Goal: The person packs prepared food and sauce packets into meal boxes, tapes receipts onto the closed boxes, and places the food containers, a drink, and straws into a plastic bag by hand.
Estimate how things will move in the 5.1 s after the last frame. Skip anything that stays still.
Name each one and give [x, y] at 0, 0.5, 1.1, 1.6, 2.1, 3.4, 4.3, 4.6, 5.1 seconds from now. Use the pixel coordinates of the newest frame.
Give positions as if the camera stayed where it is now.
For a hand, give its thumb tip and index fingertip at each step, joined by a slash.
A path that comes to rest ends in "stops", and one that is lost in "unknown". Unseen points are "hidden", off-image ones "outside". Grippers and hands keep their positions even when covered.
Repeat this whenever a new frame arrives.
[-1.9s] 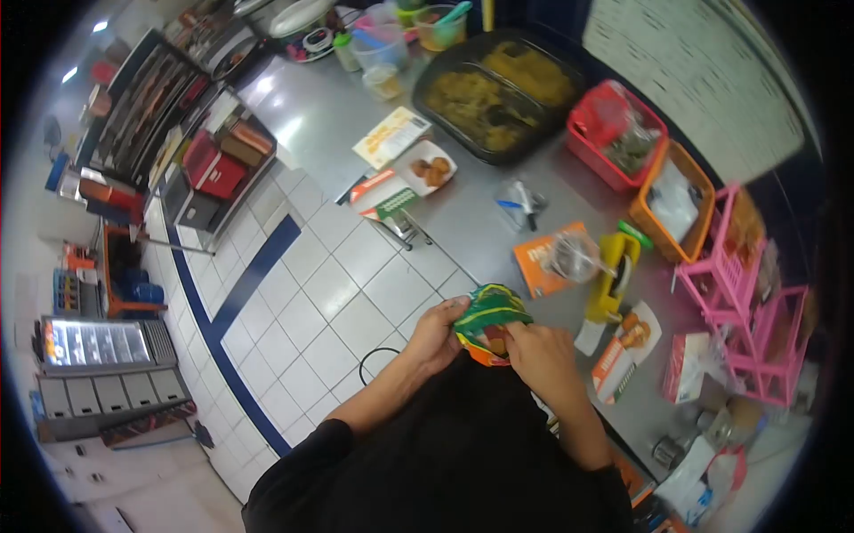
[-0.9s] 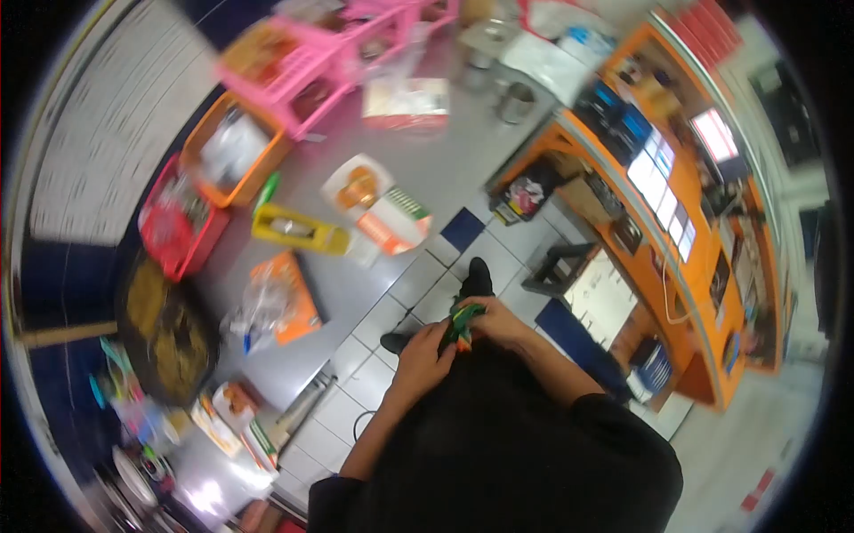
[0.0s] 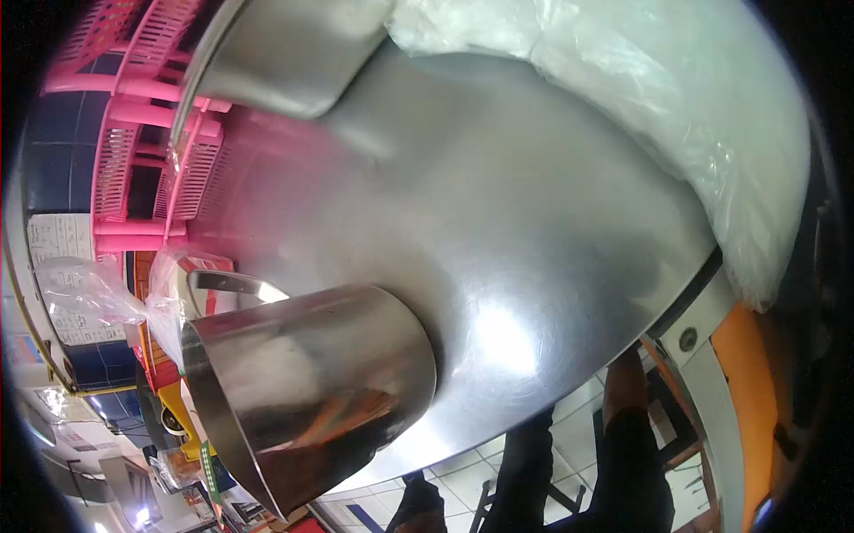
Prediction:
green and orange plastic food packet: [564, 411] [632, 324] [631, 313] [631, 313] hidden hidden hidden hidden hidden
small white, green and orange meal box: [207, 444] [207, 444] [207, 444] [207, 444] [207, 444] [217, 395] [253, 461] [253, 440] [203, 417]
left hand: [439, 524]/[440, 516] [400, 521]/[403, 513] [371, 495]/[378, 489] outside/[371, 524] outside [166, 418]/[165, 397] [217, 506]/[192, 477] [199, 500]/[181, 445] [151, 455]/[169, 416]
right hand: [591, 317]/[606, 308] [575, 329]/[590, 330] [493, 324]/[506, 330] [617, 346]/[619, 338] outside [164, 409]/[134, 355] [238, 488]/[203, 448] [246, 482]/[244, 443] [193, 493]/[180, 467]

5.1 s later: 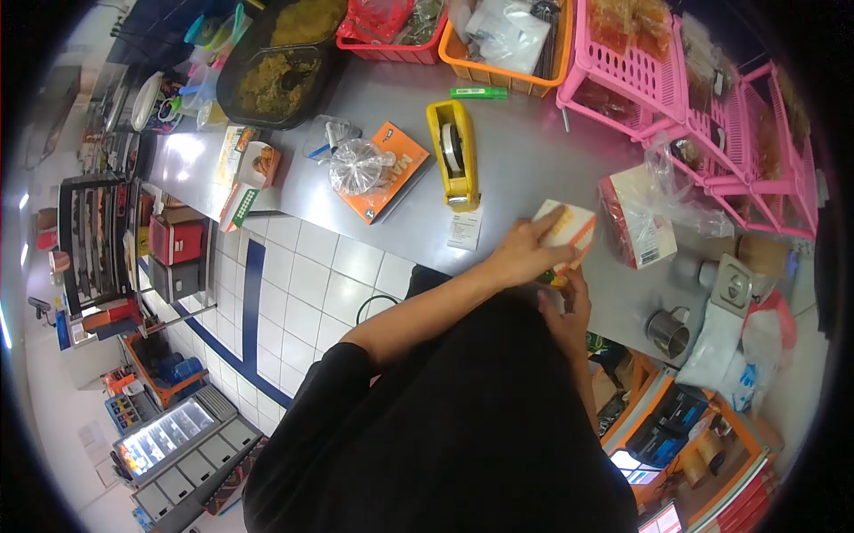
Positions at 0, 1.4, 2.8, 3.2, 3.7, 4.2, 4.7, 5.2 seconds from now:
small white, green and orange meal box: [564, 235] [555, 238] [546, 246] [562, 277] [572, 261] [545, 243] stops
left hand: [570, 256]/[556, 212] [459, 209]/[466, 213] [541, 266]/[524, 268] [555, 324]/[542, 302] [486, 290]/[478, 285] [358, 238]/[356, 238] [318, 184]/[321, 181] [330, 146]/[321, 143]
right hand: [549, 294]/[560, 271] [582, 243]/[574, 228] [572, 250]/[550, 246] [575, 283]/[551, 282] [597, 264]/[594, 239] [559, 246]/[593, 240] [435, 245]/[444, 249] [463, 257]/[473, 261]

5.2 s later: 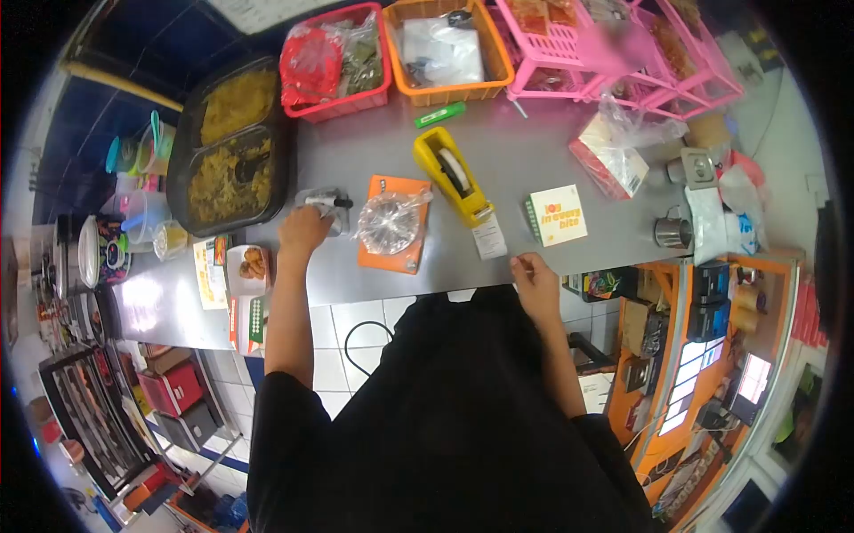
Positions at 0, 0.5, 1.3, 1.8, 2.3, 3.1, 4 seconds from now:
white paper receipt: [488, 237] [502, 255] [592, 244] [574, 216] [578, 221] stops
thin silver pen: [518, 108] [518, 108] [496, 136] [539, 202] [543, 223] [556, 243] [554, 243]
left hand: [326, 218]/[312, 219] [545, 186]/[543, 196] [516, 142]/[510, 136] [554, 207]/[544, 196] [567, 209]/[554, 206] [575, 236]/[568, 235] [578, 237]/[572, 236]
right hand: [512, 259]/[518, 258] [504, 256]/[517, 237] [601, 248]/[602, 224] [575, 231]/[582, 200] [577, 239]/[592, 204] [578, 254]/[591, 205] [580, 258]/[592, 207]

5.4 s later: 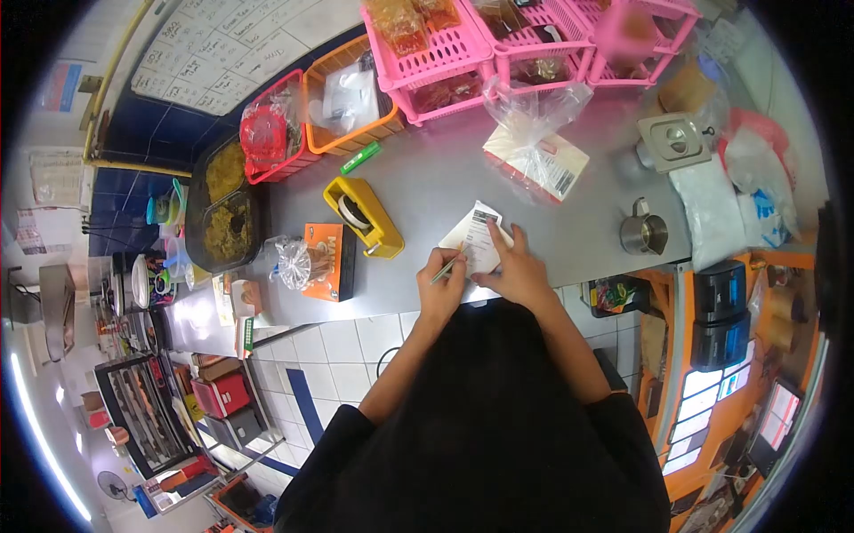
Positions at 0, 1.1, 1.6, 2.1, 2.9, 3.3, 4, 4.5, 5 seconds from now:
small white, green and orange meal box: [467, 241] [467, 241] [467, 241] [467, 241] [467, 241] [467, 241] [457, 245] [452, 250] [449, 249]
white paper receipt: [482, 240] [484, 237] [471, 252] [466, 253] [466, 253] [463, 256] [458, 248] stops
thin silver pen: [446, 268] [460, 259] [429, 157] stops
red and white box in tied clear bag: [536, 160] [536, 160] [536, 160] [536, 160] [536, 160] [536, 160] [536, 160] [534, 145] [733, 261]
left hand: [459, 257]/[456, 256] [462, 255]/[460, 249] [357, 244]/[347, 245] [364, 250]/[374, 247] [420, 270]/[397, 265] [361, 242]/[370, 239] [444, 262]/[439, 257] [456, 286]/[455, 270] [456, 290]/[453, 271]
right hand: [480, 281]/[495, 219] [478, 283]/[493, 221] [476, 289]/[481, 225] [472, 276]/[471, 231] [472, 277]/[473, 228] [465, 276]/[454, 235] [471, 263]/[466, 237] [510, 150]/[528, 147] [785, 364]/[769, 355]

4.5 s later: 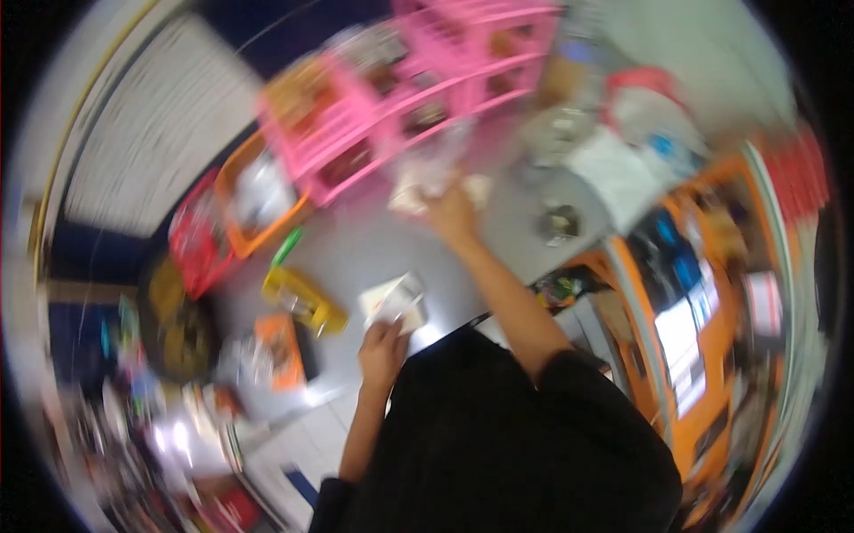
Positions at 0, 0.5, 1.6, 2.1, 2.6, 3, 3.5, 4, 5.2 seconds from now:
red and white box in tied clear bag: [435, 187] [644, 208] hidden hidden hidden hidden hidden hidden hidden
plastic-wrapped drink cup: [248, 360] [248, 360] [248, 360] [248, 360] [240, 330] [336, 233] [327, 260] stops
clear plastic bag: hidden hidden hidden [605, 168] [673, 161] [651, 339] [469, 353] [527, 398] [530, 369]
left hand: [407, 335]/[401, 321] [408, 339]/[399, 323] [426, 325]/[410, 308] [299, 364]/[259, 388] [261, 321]/[223, 300] [351, 240]/[318, 211] [500, 363]/[510, 359] [519, 406]/[538, 383] [510, 367]/[510, 350]
right hand: [414, 199]/[429, 190] [731, 258]/[713, 261] [629, 172]/[621, 164] [605, 176]/[606, 170] [675, 164]/[678, 153] [678, 294]/[692, 280] [516, 370]/[514, 348] [553, 370]/[520, 362] [719, 312]/[744, 310]

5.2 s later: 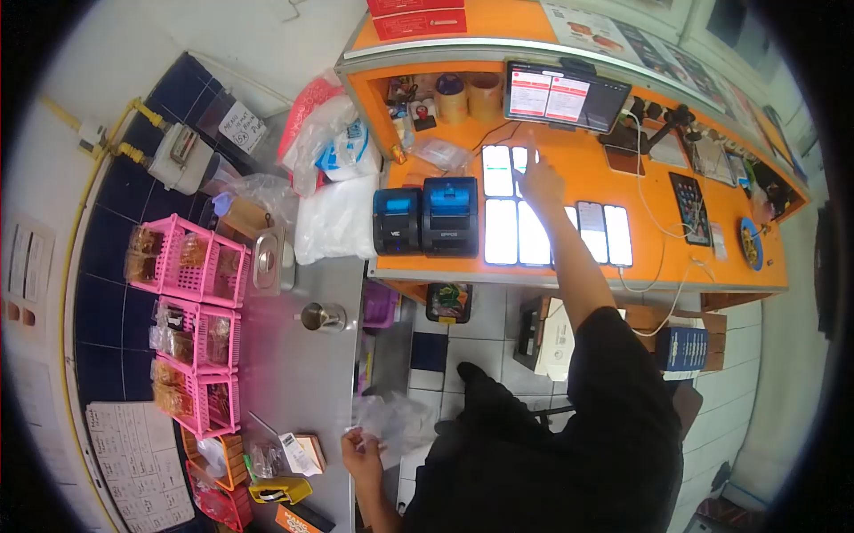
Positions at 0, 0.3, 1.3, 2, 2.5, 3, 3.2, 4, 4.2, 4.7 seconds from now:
small white, green and orange meal box: [303, 454] [303, 454] [303, 454] [303, 454] [303, 454] [303, 454] [303, 455] [291, 432] stops
white paper receipt: [298, 453] [298, 453] [298, 453] [298, 453] [298, 453] [298, 453] [286, 448] [289, 426] stops
clear plastic bag: [394, 425] [396, 425] [392, 422] [378, 444] [358, 527] outside outside outside outside [337, 528]
orange Mang Katsu box: [302, 520] [302, 520] [302, 520] [302, 520] [302, 520] [302, 520] [302, 520] [323, 512] [353, 528] [348, 508]
left hand: [371, 440]/[359, 431] [379, 435]/[370, 428] [385, 442]/[385, 441] [384, 452]/[393, 472] outside outside outside outside outside outside
right hand: [516, 175]/[531, 137] [516, 149]/[532, 112] [520, 149]/[536, 113] [397, 428]/[379, 395] [343, 494]/[336, 498] [325, 504]/[307, 484] [303, 477]/[276, 451] outside/[291, 525] outside [311, 502]/[315, 498]

